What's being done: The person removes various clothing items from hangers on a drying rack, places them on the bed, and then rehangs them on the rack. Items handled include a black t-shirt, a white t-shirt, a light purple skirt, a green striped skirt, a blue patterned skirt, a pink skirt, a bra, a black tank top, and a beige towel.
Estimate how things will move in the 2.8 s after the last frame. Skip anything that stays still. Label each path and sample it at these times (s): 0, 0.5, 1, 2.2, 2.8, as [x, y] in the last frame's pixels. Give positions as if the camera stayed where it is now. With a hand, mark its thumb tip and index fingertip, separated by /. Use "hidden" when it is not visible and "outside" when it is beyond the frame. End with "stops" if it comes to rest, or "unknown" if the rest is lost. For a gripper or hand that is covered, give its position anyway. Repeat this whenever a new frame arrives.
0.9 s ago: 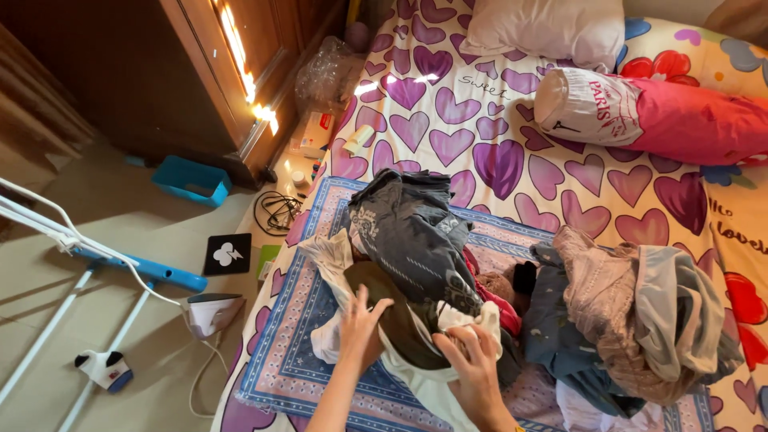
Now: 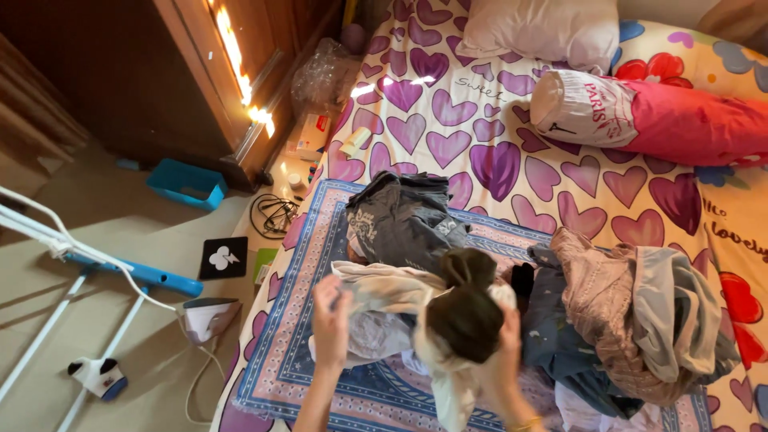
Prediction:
olive and cream clothing bundle: [450, 322] [375, 316] [377, 319] [332, 312] hidden
dark grey patterned garment: [402, 226] [402, 226] [414, 251] [378, 274] [326, 286]
pink and white garment: [487, 295] [487, 295] [487, 295] [487, 295] [438, 302]
left hand: [353, 297]/[340, 278] [345, 343]/[342, 313] [364, 357]/[367, 312] [373, 334]/[376, 307] [396, 315]/[363, 314]
right hand: [477, 322]/[497, 296] [403, 363]/[373, 332] [439, 327]/[437, 291] [412, 347]/[406, 341] [400, 382]/[378, 359]

